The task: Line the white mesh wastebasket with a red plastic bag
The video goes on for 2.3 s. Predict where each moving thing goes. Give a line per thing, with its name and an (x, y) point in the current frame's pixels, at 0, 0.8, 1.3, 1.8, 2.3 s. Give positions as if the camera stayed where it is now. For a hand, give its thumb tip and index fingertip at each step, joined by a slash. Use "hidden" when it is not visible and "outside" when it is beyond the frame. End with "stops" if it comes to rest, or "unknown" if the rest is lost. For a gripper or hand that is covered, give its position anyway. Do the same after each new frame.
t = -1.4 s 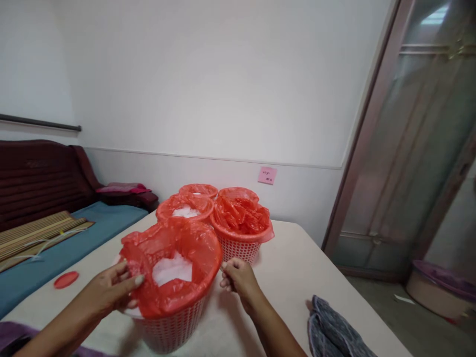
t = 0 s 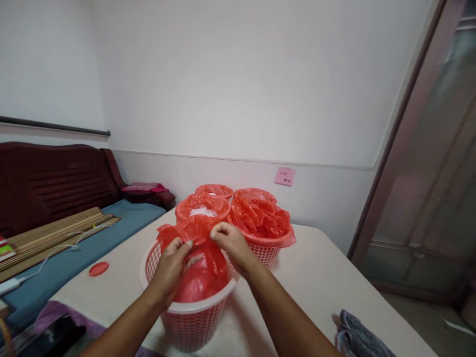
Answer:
left hand: (194, 239)/(190, 245) (188, 241)/(190, 225) (199, 266)/(201, 232) (188, 253)/(197, 249) (188, 254)/(194, 231)
right hand: (210, 236)/(212, 235) (200, 246)/(194, 245) (199, 246)/(199, 239) (211, 239)/(212, 224) (205, 242)/(201, 240)

